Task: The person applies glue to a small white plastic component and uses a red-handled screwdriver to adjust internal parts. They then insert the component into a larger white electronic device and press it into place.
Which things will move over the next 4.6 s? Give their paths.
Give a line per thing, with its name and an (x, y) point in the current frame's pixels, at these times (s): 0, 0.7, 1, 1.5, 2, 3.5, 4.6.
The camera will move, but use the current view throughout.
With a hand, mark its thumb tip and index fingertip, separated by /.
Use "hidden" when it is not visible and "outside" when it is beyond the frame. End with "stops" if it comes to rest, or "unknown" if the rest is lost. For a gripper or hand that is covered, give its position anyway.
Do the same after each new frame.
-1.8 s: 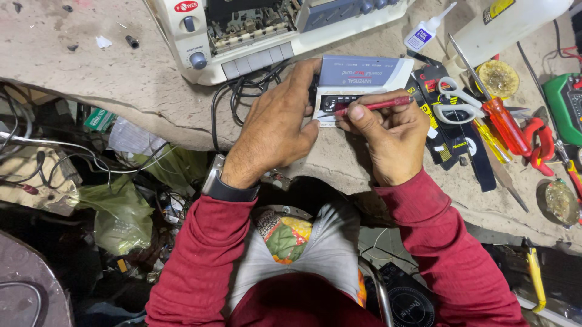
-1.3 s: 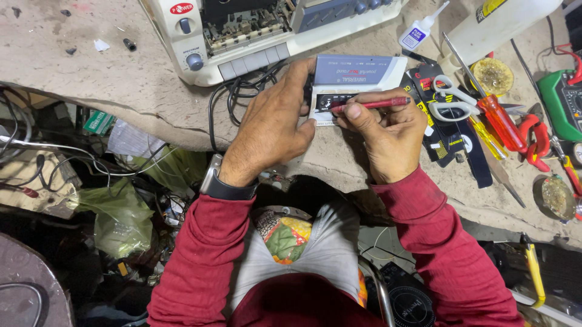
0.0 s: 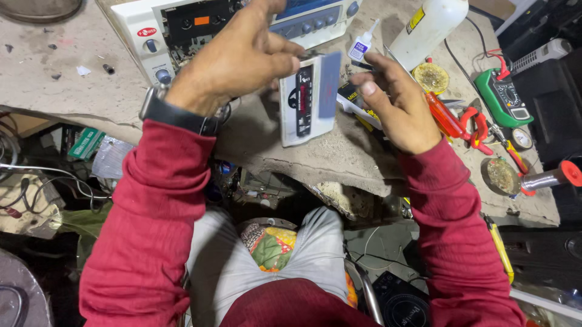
white and blue cassette door panel with display module: (309, 98) (304, 81) (293, 94) (279, 97) (279, 97) (279, 97) (288, 96)
small white glue bottle with blue label: (361, 46) (361, 46) (361, 46) (361, 39) hidden (284, 200) (357, 38)
left hand: (293, 63)/(287, 3) (293, 125)/(248, 32) (286, 146)/(244, 50) (260, 123)/(219, 74) (98, 79)/(90, 81) (232, 182)/(237, 172) (275, 114)/(236, 77)
right hand: (364, 83)/(363, 52) (340, 95)/(326, 82) (351, 95)/(349, 94) (358, 47)/(372, 39) unknown

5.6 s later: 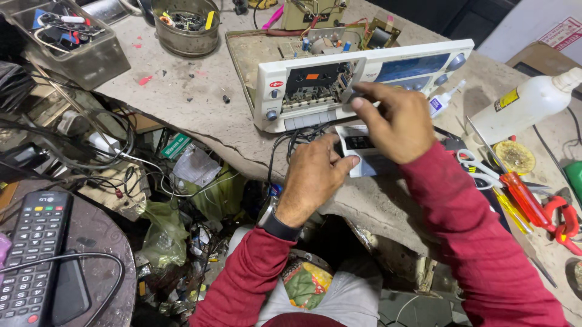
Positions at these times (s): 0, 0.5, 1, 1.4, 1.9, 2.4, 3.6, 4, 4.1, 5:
white and blue cassette door panel with display module: (362, 150) (361, 150) (361, 150) (361, 150) (361, 150) (361, 150) (361, 150) (361, 150) (361, 150) (344, 101)
left hand: (354, 160)/(342, 137) (326, 126)/(288, 87) (330, 129)/(290, 85) (329, 137)/(289, 84) (329, 136)/(290, 87) (330, 134)/(288, 81) (327, 142)/(290, 90) (298, 188)/(296, 175) (279, 188)/(275, 177) (299, 124)/(298, 106)
right hand: (362, 102)/(361, 87) (334, 96)/(343, 71) (341, 86)/(346, 67) (336, 98)/(349, 73) (338, 91)/(353, 65) (329, 106)/(347, 67) (368, 86)/(372, 70) (416, 105)/(431, 103) (419, 116)/(440, 116) (370, 115)/(377, 88)

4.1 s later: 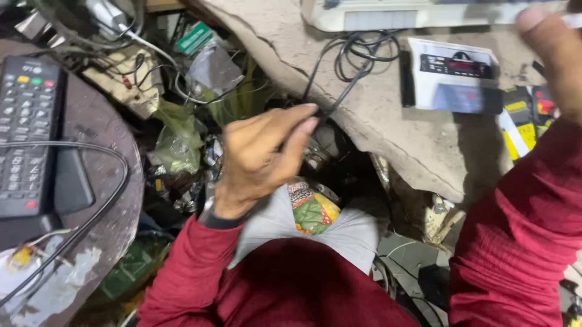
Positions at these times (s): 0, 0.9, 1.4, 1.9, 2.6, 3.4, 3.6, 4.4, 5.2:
white and blue cassette door panel with display module: (452, 76) outside outside outside outside (497, 7) (489, 7) (473, 6) (477, 5)
left hand: (306, 123)/(305, 107) (346, 37)/(350, 8) (341, 26)/outside (358, 24)/outside (357, 39)/outside (349, 46)/outside (347, 46)/outside (345, 46)/outside (347, 42)/outside
right hand: (503, 49)/(528, 55) (439, 39)/outside (436, 10)/outside outside (455, 1)/outside (422, 24)/outside (432, 10)/outside (431, 11)/outside (408, 32)/outside

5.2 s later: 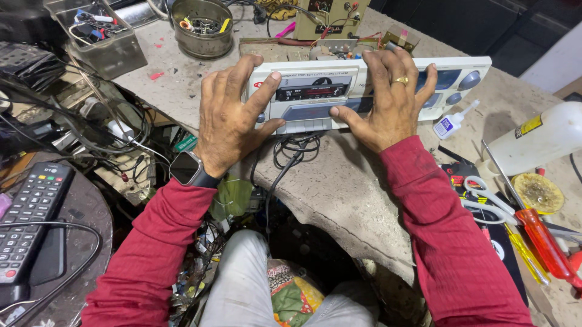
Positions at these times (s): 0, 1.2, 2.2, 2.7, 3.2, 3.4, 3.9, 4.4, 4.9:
left hand: (279, 125)/(277, 73) (279, 126)/(277, 73) (286, 120)/(287, 62) (281, 123)/(278, 72) (280, 121)/(274, 82) (279, 124)/(276, 82) (279, 123)/(276, 84) (278, 111)/(283, 77) (293, 106)/(284, 72)
right hand: (326, 117)/(366, 54) (323, 111)/(366, 55) (338, 103)/(361, 49) (334, 108)/(348, 59) (332, 109)/(350, 59) (330, 111)/(350, 58) (333, 109)/(358, 75) (336, 108)/(354, 76) (339, 110)/(353, 73)

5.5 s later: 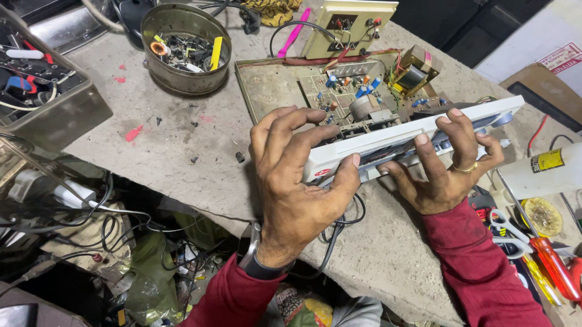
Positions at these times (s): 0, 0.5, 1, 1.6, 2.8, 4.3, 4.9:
white and blue cassette door panel with display module: (382, 157) (376, 159) (381, 158) (374, 166) (371, 167) (377, 167) (377, 164)
left hand: (349, 160)/(333, 138) (352, 160)/(337, 141) (355, 159)/(339, 141) (346, 154)/(332, 141) (346, 161)/(334, 144) (353, 170)/(318, 134) (349, 161)/(320, 145)
right hand: (385, 163)/(418, 137) (381, 165)/(419, 138) (384, 170)/(424, 139) (370, 183)/(451, 145) (361, 182)/(453, 128) (354, 182)/(449, 124) (354, 182)/(449, 125)

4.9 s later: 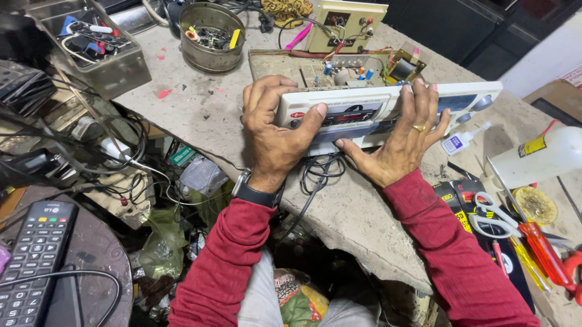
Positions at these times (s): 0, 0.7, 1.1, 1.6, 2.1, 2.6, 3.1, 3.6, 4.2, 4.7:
white and blue cassette door panel with display module: (347, 117) (347, 123) (346, 118) (352, 117) (353, 113) (353, 113) (348, 114) (344, 119) (341, 135) (349, 159)
left hand: (320, 107)/(297, 92) (316, 110)/(313, 93) (316, 107)/(321, 81) (333, 105)/(315, 88) (353, 105)/(322, 86) (352, 103)/(322, 86) (348, 106)/(317, 88) (311, 140)/(274, 107) (303, 162)/(311, 135) (307, 179)/(312, 165)
right hand: (337, 143)/(408, 87) (342, 148)/(408, 91) (350, 145)/(413, 88) (344, 139)/(413, 86) (344, 140)/(412, 88) (343, 139)/(412, 85) (339, 139)/(404, 87) (339, 140)/(386, 94) (363, 149)/(383, 124) (402, 173)/(408, 168)

